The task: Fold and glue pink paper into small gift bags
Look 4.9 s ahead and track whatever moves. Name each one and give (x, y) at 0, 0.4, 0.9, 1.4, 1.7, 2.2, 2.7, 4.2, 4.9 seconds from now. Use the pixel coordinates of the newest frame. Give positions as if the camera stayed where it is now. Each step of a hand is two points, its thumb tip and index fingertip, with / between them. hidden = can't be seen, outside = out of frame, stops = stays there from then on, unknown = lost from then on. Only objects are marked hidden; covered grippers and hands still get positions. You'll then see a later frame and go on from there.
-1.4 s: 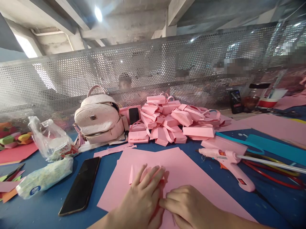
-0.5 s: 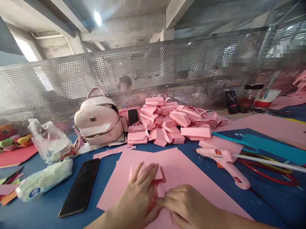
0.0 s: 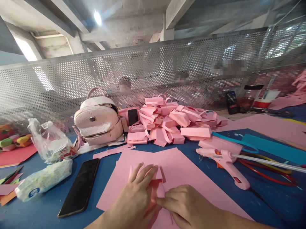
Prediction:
left hand: (159, 202)/(158, 190) (156, 203)/(157, 186) (157, 205)/(157, 186) (164, 208)/(152, 187) (163, 207)/(153, 188) (163, 206)/(155, 188) (161, 204)/(157, 186) (160, 211)/(139, 180) (160, 196)/(152, 179)

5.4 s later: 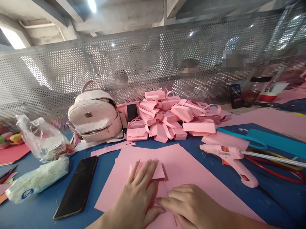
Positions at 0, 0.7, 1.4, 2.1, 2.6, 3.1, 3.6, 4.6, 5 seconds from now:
left hand: (163, 207)/(158, 184) (165, 207)/(155, 189) (166, 208)/(158, 187) (163, 207)/(165, 183) (162, 207)/(165, 184) (159, 201)/(165, 183) (159, 200)/(165, 183) (156, 189)/(158, 191) (152, 183)/(152, 171)

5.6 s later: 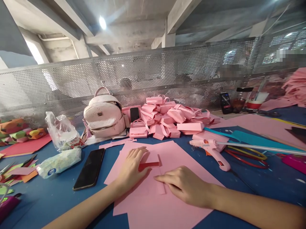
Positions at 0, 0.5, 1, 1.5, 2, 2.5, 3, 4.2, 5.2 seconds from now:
folded pink paper bag: (151, 173) (150, 171) (156, 182) (154, 156) (159, 151) (158, 153) (153, 155) (161, 168) (159, 161)
left hand: (148, 166)/(149, 153) (143, 166)/(141, 149) (148, 170)/(148, 155) (136, 155)/(140, 145) (143, 160)/(142, 146) (144, 162)/(150, 154) (144, 164)/(147, 150) (154, 195)/(142, 144) (153, 186)/(144, 145)
right hand: (168, 183)/(154, 180) (168, 176)/(158, 178) (161, 171)/(155, 154) (165, 157)/(159, 153) (167, 155)/(166, 170) (168, 153)/(164, 165) (167, 155)/(161, 146) (162, 167)/(157, 160) (164, 167)/(155, 162)

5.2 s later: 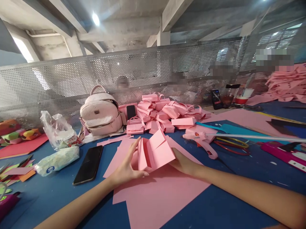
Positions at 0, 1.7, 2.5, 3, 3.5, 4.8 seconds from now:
folded pink paper bag: (155, 153) (149, 145) (153, 154) (149, 158) (148, 163) (152, 160)
left hand: (149, 175)/(140, 139) (148, 163)/(133, 134) (139, 150)/(137, 138) unknown
right hand: (159, 157)/(151, 154) (163, 143)/(154, 151) (156, 146)/(163, 151) (150, 157)/(147, 150) (155, 160)/(159, 160) (159, 187)/(145, 138)

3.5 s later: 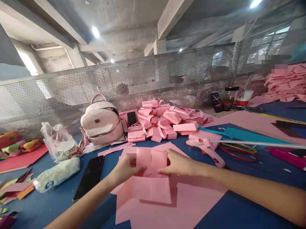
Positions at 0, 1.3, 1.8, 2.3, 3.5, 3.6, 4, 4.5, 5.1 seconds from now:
folded pink paper bag: (152, 175) (156, 175) (161, 176) (161, 177) (178, 198) stops
left hand: (147, 162)/(145, 160) (155, 201)/(136, 145) (160, 198)/(136, 149) (159, 199)/(134, 147) (144, 185)/(153, 173) (147, 189)/(158, 180) (154, 196)/(156, 176) (148, 188)/(155, 177) (153, 188)/(156, 172)
right hand: (159, 172)/(162, 171) (165, 205)/(146, 148) (162, 193)/(149, 148) (163, 197)/(149, 159) (163, 172)/(154, 163) (163, 174)/(154, 162) (157, 167)/(155, 168) (161, 166)/(154, 170) (157, 167)/(158, 173)

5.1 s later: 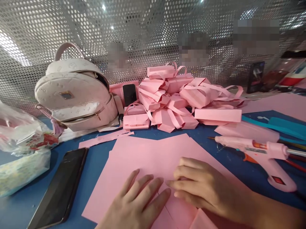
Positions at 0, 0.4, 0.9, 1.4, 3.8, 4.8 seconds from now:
folded pink paper bag: (203, 221) (203, 221) (203, 221) (203, 221) (176, 219) outside
left hand: (164, 224)/(169, 190) outside/(171, 194) (151, 222)/(140, 210) (143, 194)/(143, 171) (142, 212)/(151, 212) (161, 220)/(155, 213)
right hand: (175, 191)/(173, 194) (179, 196)/(192, 207) (173, 200)/(185, 200) (180, 208)/(173, 198) (174, 194)/(165, 203) (174, 205)/(176, 214)

